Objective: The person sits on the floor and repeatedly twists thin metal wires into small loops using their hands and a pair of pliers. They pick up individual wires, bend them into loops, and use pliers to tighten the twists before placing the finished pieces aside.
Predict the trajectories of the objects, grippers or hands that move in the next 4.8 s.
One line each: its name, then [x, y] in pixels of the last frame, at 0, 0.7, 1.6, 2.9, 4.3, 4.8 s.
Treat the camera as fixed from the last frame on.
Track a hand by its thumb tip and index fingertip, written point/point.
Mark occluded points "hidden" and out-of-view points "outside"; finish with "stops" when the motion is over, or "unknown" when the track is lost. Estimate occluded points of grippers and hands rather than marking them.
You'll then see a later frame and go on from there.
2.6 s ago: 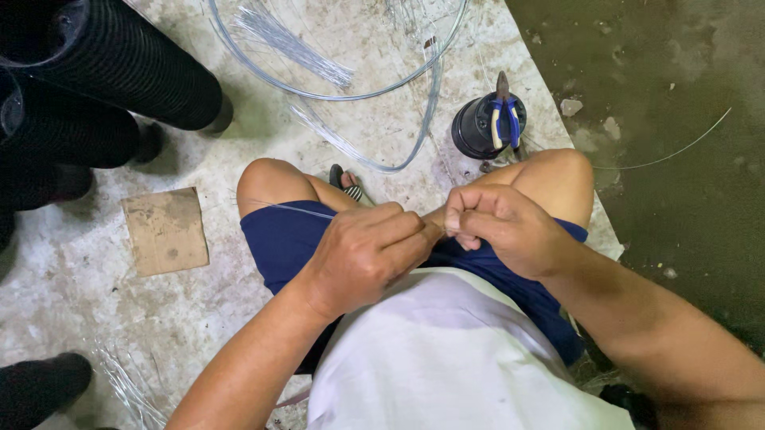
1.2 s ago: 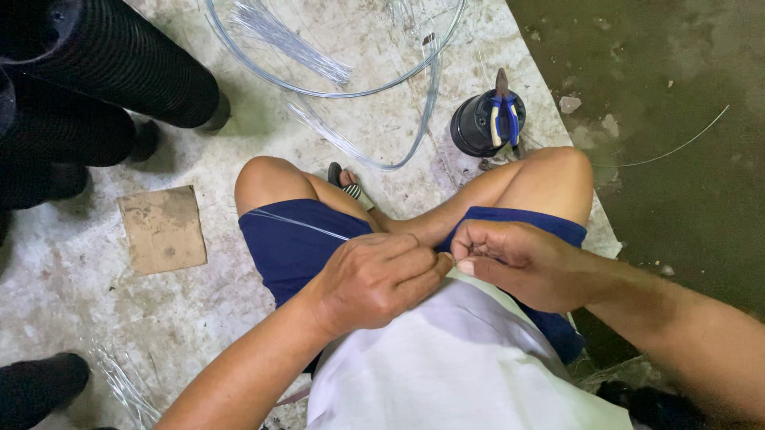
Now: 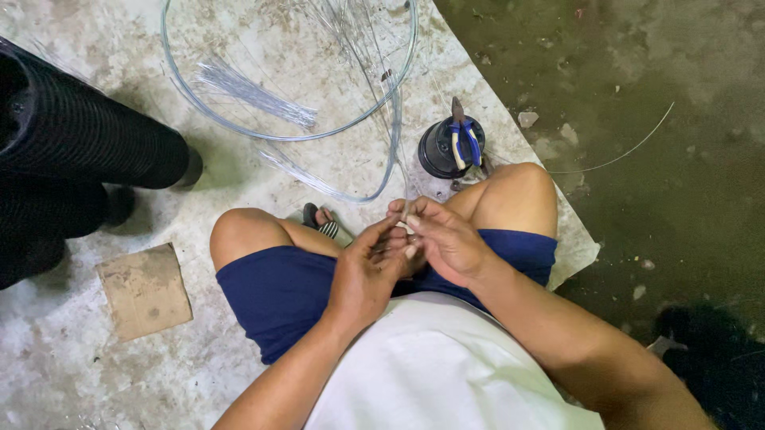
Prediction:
pliers with blue and cream handles: [463, 133] [465, 133] [434, 213] [405, 248] [405, 256] [401, 256]
thin wire strands with twisted loop: [394, 137] [444, 118] [383, 130] [402, 135] [404, 136] [396, 138]
left hand: [410, 249]/[403, 218] [390, 233]/[387, 219] [348, 236]/[343, 222] [355, 243]/[350, 230] [356, 238]/[368, 241] [355, 235]/[367, 240]
right hand: [414, 219]/[409, 217] [454, 153]/[470, 138] [439, 235]/[442, 237] [411, 269]/[416, 265] [405, 274]/[401, 263] [402, 276]/[397, 264]

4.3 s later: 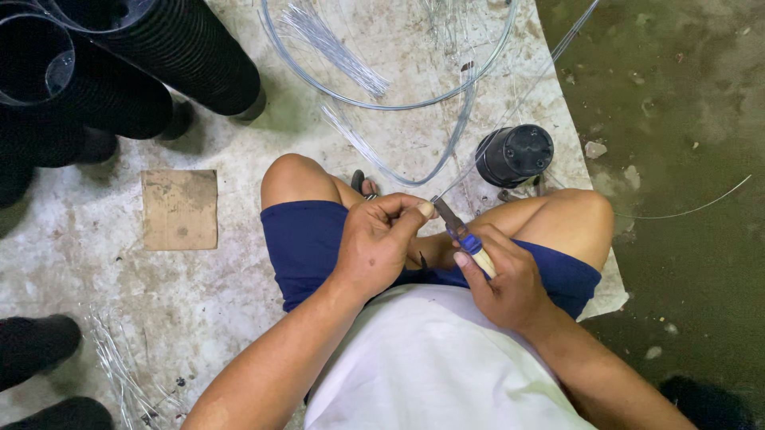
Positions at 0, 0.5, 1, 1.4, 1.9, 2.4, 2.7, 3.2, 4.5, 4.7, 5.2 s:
pliers with blue and cream handles: [467, 239] [465, 238] [467, 236] [465, 239] [466, 240] [469, 237] [470, 232] [466, 235] [498, 181] [526, 152] [529, 139]
thin wire strands with twisted loop: [504, 121] [496, 121] [496, 123] [497, 123] [498, 125] [498, 123] [498, 121] [495, 130] [502, 120] [499, 120] [484, 102]
left hand: [426, 208]/[434, 215] [423, 205]/[431, 214] [426, 207]/[436, 217] [425, 203]/[436, 214] [425, 206]/[436, 218] [433, 202]/[443, 215] [431, 209]/[428, 191] [432, 209]/[427, 204] [426, 201]/[431, 197] stops
right hand: [461, 256]/[459, 246] [458, 257]/[456, 245] [461, 251]/[461, 241] [457, 258]/[451, 251] [460, 253]/[457, 239] [464, 249]/[460, 238] [463, 249]/[462, 240] [460, 251]/[461, 245] [493, 200]/[499, 201] [515, 167]/[529, 167] [508, 156]/[528, 142]

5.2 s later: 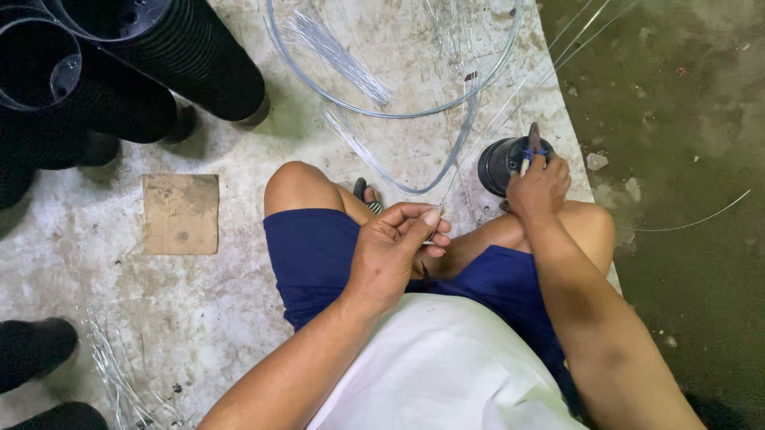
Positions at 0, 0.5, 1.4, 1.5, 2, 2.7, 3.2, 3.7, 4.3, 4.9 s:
thin wire strands with twisted loop: [496, 119] [527, 139] [448, 135] [448, 120] [461, 54] hidden hidden hidden hidden hidden
thin bent metal wire: hidden hidden hidden hidden hidden [432, 199] [436, 192] [443, 196] [427, 238] [435, 245]
left hand: [430, 216]/[438, 212] [442, 236]/[443, 233] [372, 217]/[365, 203] [348, 202]/[332, 175] [345, 180]/[327, 159] [351, 178]/[340, 163] [351, 183]/[341, 169] [347, 189]/[339, 175] [384, 198]/[384, 195] [335, 181]/[337, 162]
right hand: [512, 169]/[533, 156] [453, 223]/[451, 223] [449, 210]/[450, 211] [454, 193]/[457, 193] [463, 92]/[468, 89] [431, 201]/[433, 201] [443, 199]/[441, 198] [444, 206]/[442, 202] [442, 243]/[442, 236] [502, 207]/[529, 176]

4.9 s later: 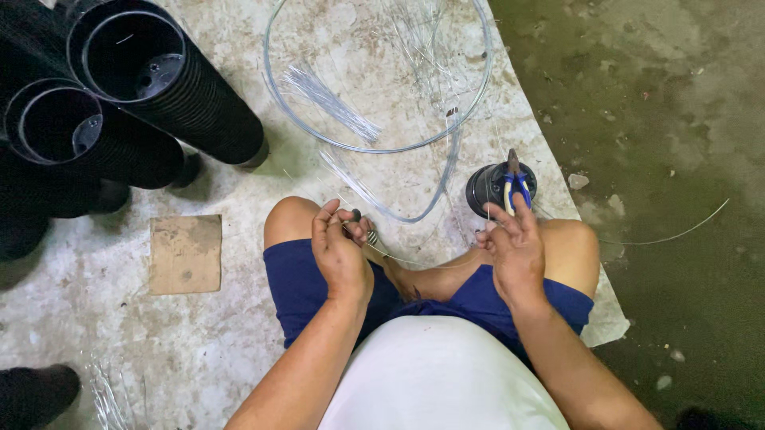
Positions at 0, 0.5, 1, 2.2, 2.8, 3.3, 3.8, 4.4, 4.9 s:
thin bent metal wire: [430, 268] [443, 301] [449, 312] [445, 205] [398, 240] [400, 243] [422, 267] [421, 271] [412, 235]
left hand: [331, 214]/[333, 196] [321, 201]/[325, 182] [342, 177]/[352, 165] [439, 212]/[444, 204] [361, 169]/[379, 163] [345, 192]/[361, 189] [259, 249]/[261, 260] [259, 253]/[257, 263] [281, 195]/[289, 184]
right hand: [491, 227]/[513, 197] [473, 246]/[466, 226] [463, 263]/[455, 248] [448, 196]/[458, 182] [406, 247]/[402, 234] [430, 257]/[432, 252] [509, 290]/[521, 278] [508, 293]/[522, 284] [493, 261]/[495, 259]

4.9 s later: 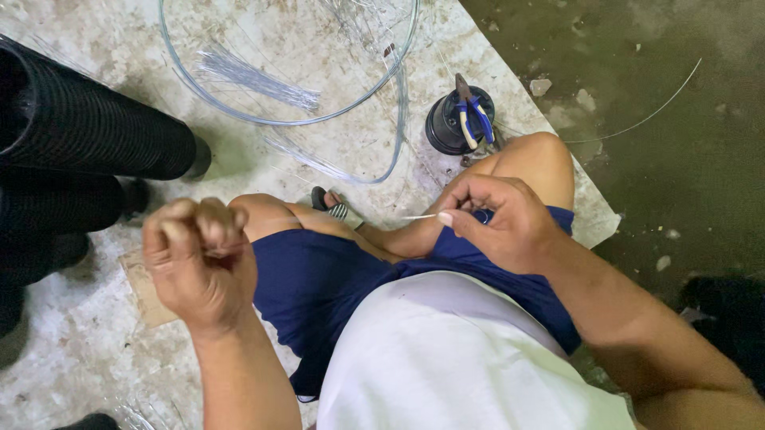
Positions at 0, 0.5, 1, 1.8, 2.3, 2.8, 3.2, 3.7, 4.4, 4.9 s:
thin bent metal wire: [353, 216] [319, 195] [356, 229] [334, 215] [371, 219] [368, 222] [367, 210] [359, 211] [399, 233] [414, 242]
left hand: [178, 226]/[187, 209] [395, 230]/[383, 214] [398, 233]/[400, 228] [393, 235]/[395, 235] [404, 245]/[405, 262] [392, 271]/[384, 270] [394, 273]/[388, 276] [396, 265]/[388, 271] [410, 265]/[404, 282] [412, 251]/[414, 221]
right hand: [445, 219]/[449, 216] [417, 220]/[420, 219] [413, 233]/[410, 232] [416, 232]/[413, 232] [414, 258]/[414, 247] [428, 260]/[418, 260] [424, 270]/[422, 259] [427, 266]/[421, 250] [426, 266]/[430, 259] [437, 243]/[440, 231]

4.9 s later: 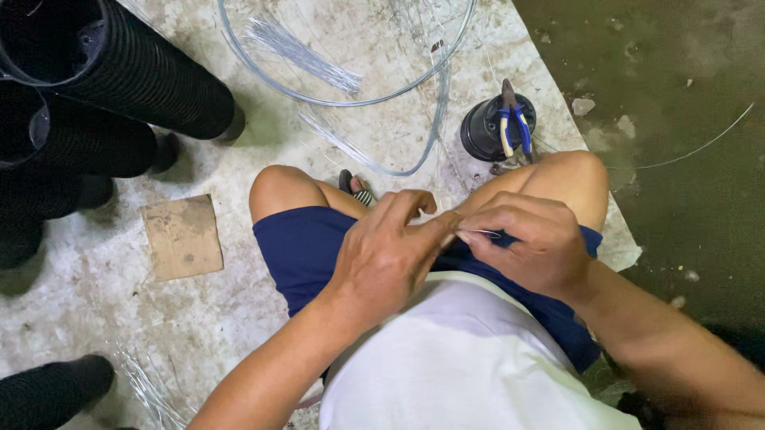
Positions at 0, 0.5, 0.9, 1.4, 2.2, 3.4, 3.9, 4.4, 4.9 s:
thin bent metal wire: [448, 232] [451, 238] [458, 190] [359, 167] [336, 118] [357, 179] [416, 169] [434, 171] [439, 173]
thin single metal wire: hidden hidden hidden hidden [393, 101] [453, 172] [429, 153] [440, 165] [445, 169]
left hand: [445, 240]/[455, 210] [413, 254]/[418, 240] [313, 235]/[313, 223] [345, 213]/[324, 181] [327, 168]/[323, 142] [335, 157]/[334, 153] [401, 162]/[402, 157] [422, 181]/[426, 177] [430, 182]/[429, 165]
right hand: [468, 237]/[475, 225] [561, 225]/[574, 243] [650, 136]/[657, 174] [423, 151]/[423, 165] [392, 105]/[395, 101] [464, 194]/[464, 184] [463, 150]/[466, 144] [463, 161]/[456, 153] [478, 153]/[475, 152]

